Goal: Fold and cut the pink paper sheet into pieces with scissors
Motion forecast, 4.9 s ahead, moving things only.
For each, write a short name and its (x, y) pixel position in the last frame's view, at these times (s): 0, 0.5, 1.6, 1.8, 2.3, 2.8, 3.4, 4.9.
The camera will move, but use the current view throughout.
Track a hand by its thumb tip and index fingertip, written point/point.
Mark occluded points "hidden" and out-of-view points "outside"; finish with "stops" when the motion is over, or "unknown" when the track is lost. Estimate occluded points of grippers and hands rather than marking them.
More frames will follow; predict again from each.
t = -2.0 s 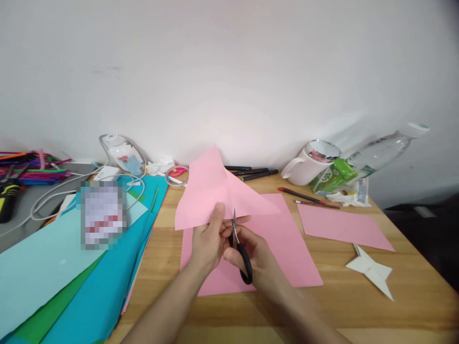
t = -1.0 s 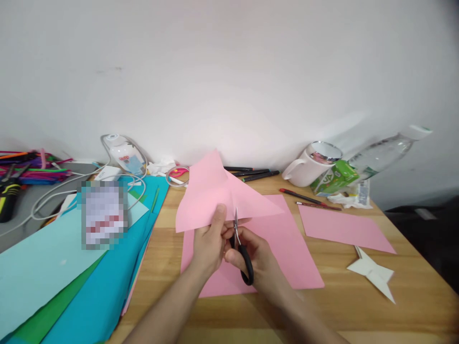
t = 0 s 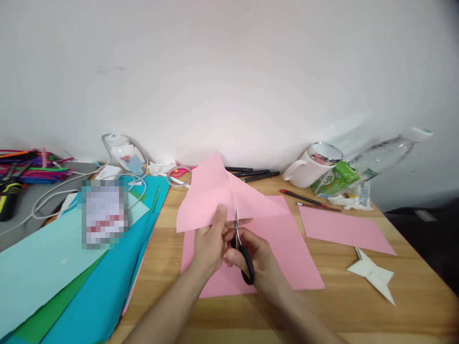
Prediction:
right hand: (224, 253)/(227, 246) (224, 253)/(227, 247) (223, 252)/(227, 246) (222, 252)/(226, 246) (223, 251)/(227, 247) (226, 258)/(233, 241) (225, 255)/(231, 238) (221, 254)/(229, 239)

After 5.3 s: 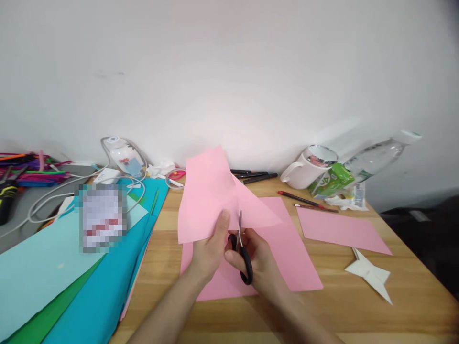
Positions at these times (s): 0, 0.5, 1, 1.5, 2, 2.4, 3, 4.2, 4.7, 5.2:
left hand: (226, 210)/(228, 207) (229, 212)/(227, 205) (227, 213)/(229, 209) (232, 211)/(236, 221) (230, 212)/(233, 225) (229, 213)/(230, 208) (232, 213)/(233, 211) (237, 218)/(243, 235) (237, 217)/(242, 237) (231, 215)/(228, 215)
right hand: (221, 258)/(232, 241) (221, 258)/(235, 241) (222, 253)/(236, 246) (224, 251)/(236, 248) (223, 251)/(234, 249) (224, 250)/(236, 243) (223, 247)/(237, 245) (222, 248)/(236, 244) (222, 248)/(235, 243) (220, 254)/(229, 240)

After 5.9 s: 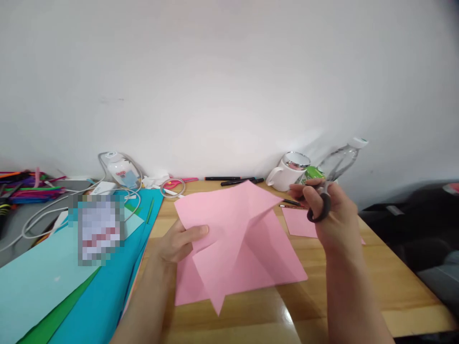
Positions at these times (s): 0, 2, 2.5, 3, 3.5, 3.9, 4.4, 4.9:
creased pink paper sheet: (222, 227) (211, 182) (183, 187) (187, 186) (192, 185) (193, 187) stops
black-handled scissors: (316, 194) (276, 210) (218, 265) (229, 249) (231, 247) stops
left hand: (210, 228)/(215, 210) (214, 205)/(223, 200) (196, 202)/(231, 218) unknown
right hand: (305, 191)/(305, 190) (260, 205)/(267, 202) (197, 300)/(207, 269) (213, 272)/(218, 249) (216, 263)/(220, 247) (217, 259)/(223, 245) (218, 262)/(219, 241) (218, 263)/(219, 242)

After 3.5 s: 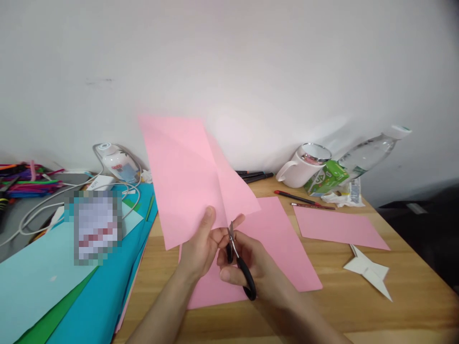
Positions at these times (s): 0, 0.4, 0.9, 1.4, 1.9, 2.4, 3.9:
left hand: (213, 205)/(242, 215) (216, 206)/(240, 214) (218, 204)/(236, 207) (217, 206)/(243, 217) (218, 206)/(244, 223) (218, 206)/(244, 223) (221, 207)/(236, 207)

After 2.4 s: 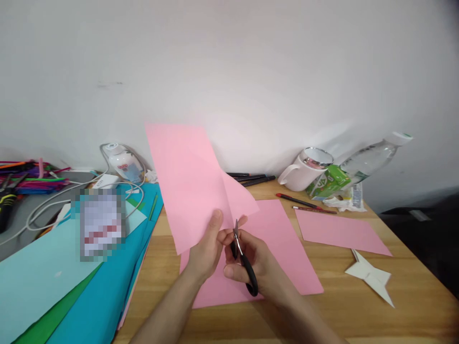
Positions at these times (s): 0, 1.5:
left hand: (221, 206)/(246, 224) (225, 207)/(239, 208)

